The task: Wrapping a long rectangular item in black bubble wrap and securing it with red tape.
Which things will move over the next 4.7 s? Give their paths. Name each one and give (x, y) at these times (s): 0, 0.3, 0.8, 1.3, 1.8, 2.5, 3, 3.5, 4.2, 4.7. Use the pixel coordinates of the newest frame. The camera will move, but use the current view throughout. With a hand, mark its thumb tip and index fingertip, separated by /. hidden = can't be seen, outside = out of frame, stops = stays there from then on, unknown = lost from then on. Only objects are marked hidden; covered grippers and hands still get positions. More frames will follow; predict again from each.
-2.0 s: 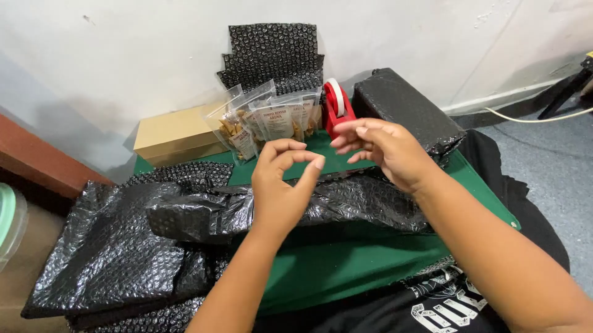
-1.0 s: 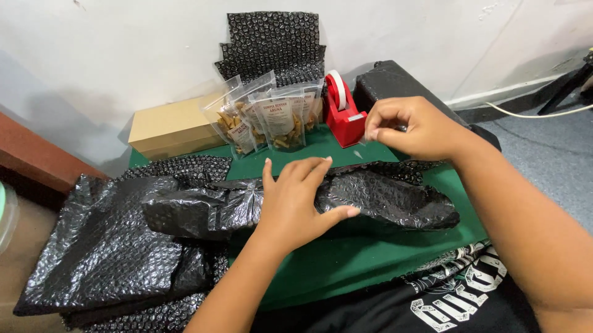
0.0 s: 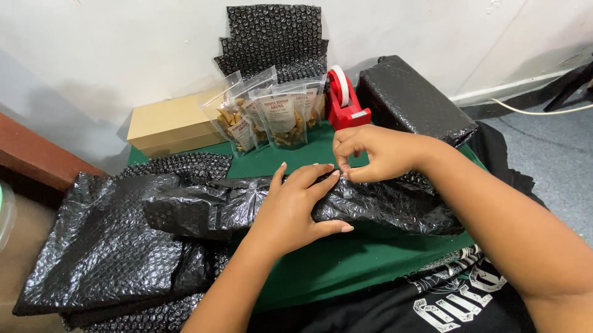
long package in black bubble wrap: (304, 203) (303, 204) (304, 203) (302, 205) (303, 204) (306, 204) (306, 200) (311, 194) (301, 190) (311, 183)
left hand: (348, 232)/(337, 177) (348, 230)/(337, 178) (347, 231)/(338, 180) (346, 230)/(337, 180) (347, 231)/(336, 184) (348, 236)/(350, 171) (347, 234)/(334, 169) (309, 231)/(274, 175) (270, 220)/(219, 183) (299, 135)/(284, 116)
right hand: (346, 177)/(352, 174) (344, 187)/(352, 176) (339, 180)/(350, 173) (343, 168)/(350, 171) (342, 168)/(344, 160) (353, 165)/(352, 163) (344, 196)/(335, 166) (339, 213)/(344, 172) (353, 228)/(326, 164) (332, 166)/(330, 144)

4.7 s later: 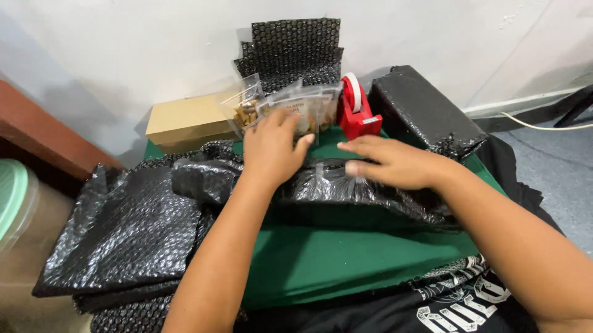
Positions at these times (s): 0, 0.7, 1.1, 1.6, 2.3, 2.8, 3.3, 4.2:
long package in black bubble wrap: (324, 187) (324, 187) (324, 187) (324, 187) (324, 187) (324, 187) (309, 191) (312, 186)
clear snack pouch: (301, 109) (295, 115) (292, 121) (281, 122) (288, 115) (288, 115) (291, 121) (291, 121)
clear snack pouch: (327, 104) (327, 104) (318, 100) (313, 97) stops
clear snack pouch: (244, 109) (234, 95) (238, 95) (238, 89) (232, 90) (243, 92) (245, 124) (245, 124)
left hand: (312, 137)/(298, 118) (276, 103)/(243, 99) (268, 103)/(269, 105) (250, 109)/(239, 93) (244, 104)/(242, 95) (249, 104)/(227, 83) (321, 171)/(307, 133) (310, 225)/(286, 166)
right hand: (342, 168)/(340, 148) (326, 94)/(324, 91) (330, 86)/(324, 89) (309, 119)/(313, 114) (314, 109)/(313, 111) (313, 120)/(312, 125) (329, 213)/(315, 152) (359, 205)/(326, 148)

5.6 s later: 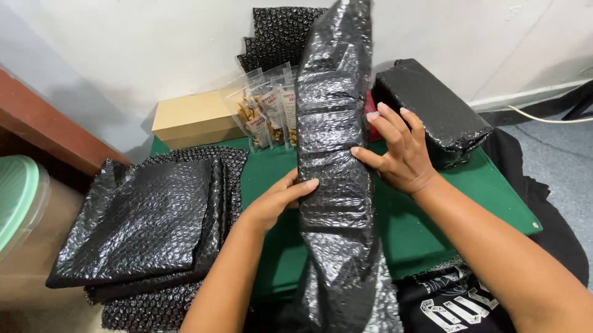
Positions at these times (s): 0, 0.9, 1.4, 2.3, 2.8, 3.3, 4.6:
long package in black bubble wrap: (335, 157) (277, 154) (263, 158) (274, 144) (348, 158) (351, 158) (347, 155)
red tape dispenser: (372, 116) (372, 116) (372, 116) (366, 106) (424, 83) (419, 68) (262, 107)
left hand: (317, 184)/(314, 165) (278, 174)/(261, 168) (269, 176)/(245, 176) (289, 176)/(252, 152) (332, 185)/(304, 159) (333, 140)/(334, 153) (244, 138)/(251, 114)
right hand: (363, 147)/(351, 148) (365, 167)/(338, 156) (341, 175)/(327, 166) (369, 126)/(390, 111) (427, 107)/(449, 93) (426, 97)/(451, 80) (329, 148)/(329, 116)

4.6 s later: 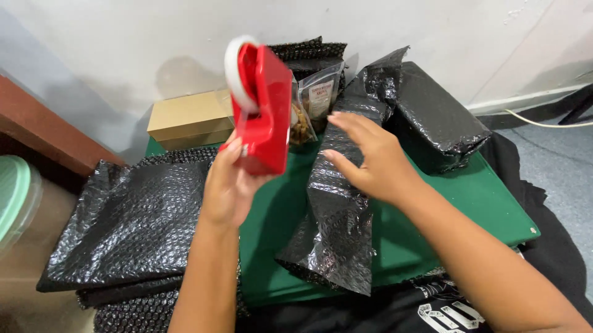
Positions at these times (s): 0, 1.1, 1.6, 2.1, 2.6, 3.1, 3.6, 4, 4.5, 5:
long package in black bubble wrap: (345, 162) (345, 162) (363, 150) (364, 144) (360, 145) (360, 145) (360, 145) (360, 145) (366, 146) (373, 146)
red tape dispenser: (261, 109) (256, 188) stops
clear snack pouch: (298, 120) (298, 120) (298, 120) (298, 120) (315, 115) (282, 104) (265, 116) stops
clear snack pouch: (320, 97) (320, 97) (320, 97) (320, 97) (320, 97) (321, 103) (303, 124) stops
clear snack pouch: (273, 104) (273, 104) (273, 104) (273, 104) (267, 107) (262, 109) hidden hidden hidden hidden
left hand: (243, 141)/(249, 116) (304, 199)/(293, 174) (350, 191)/(331, 165) (342, 172)/(328, 155) (296, 93)/(294, 69) (257, 81)/(265, 84) (249, 94)/(226, 65) (314, 141)/(302, 126) (355, 191)/(327, 157) (344, 191)/(331, 168)
right hand: (329, 152)/(330, 119) (386, 159)/(384, 142) (384, 164)/(394, 144) (381, 158)/(393, 141) (370, 89)/(369, 59) (337, 76)/(341, 80) (318, 99)/(322, 65) (390, 119)/(390, 107) (381, 168)/(384, 141) (398, 164)/(401, 137)

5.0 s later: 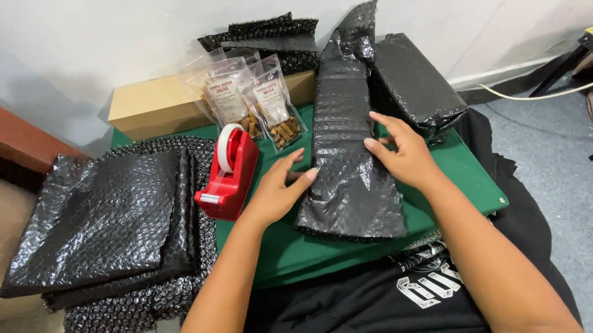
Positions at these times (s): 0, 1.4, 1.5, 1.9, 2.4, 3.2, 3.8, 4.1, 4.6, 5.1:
long package in black bubble wrap: (343, 125) (346, 126) (346, 124) (347, 123) (347, 124) (345, 125) (342, 110) stops
left hand: (314, 173)/(302, 150) (335, 226)/(342, 187) (336, 218)/(353, 181) (334, 177)/(330, 144) (326, 196)/(322, 162) (341, 226)/(346, 192) (344, 196)/(340, 165) (329, 191)/(330, 171) (321, 160)/(324, 157) (347, 198)/(347, 166)
right hand: (370, 142)/(372, 115) (398, 172)/(378, 148) (397, 179)/(374, 159) (396, 173)/(370, 161) (379, 185)/(371, 177) (377, 178)/(363, 178) (363, 134)/(358, 119) (358, 140)/(352, 130) (351, 200)/(360, 187) (365, 184)/(368, 188)

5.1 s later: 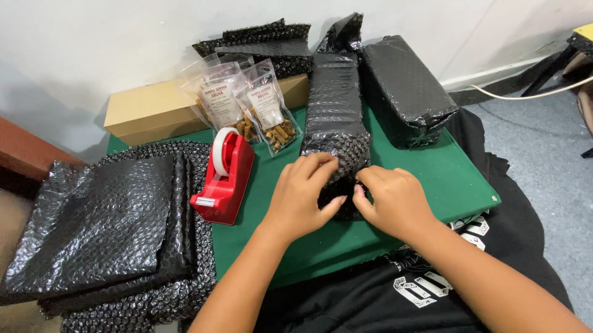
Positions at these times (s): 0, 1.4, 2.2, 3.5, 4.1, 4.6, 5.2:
left hand: (340, 198)/(340, 167) (341, 182)/(347, 175) (334, 196)/(345, 204) (360, 189)/(346, 182) (356, 202)/(342, 191) (348, 210)/(339, 197) (355, 208)/(339, 195)
right hand: (359, 184)/(361, 188) (376, 176)/(379, 175) (347, 192)/(345, 172) (370, 144)/(369, 151) (362, 162)/(363, 152) (373, 155)/(367, 150) (362, 167)/(362, 167)

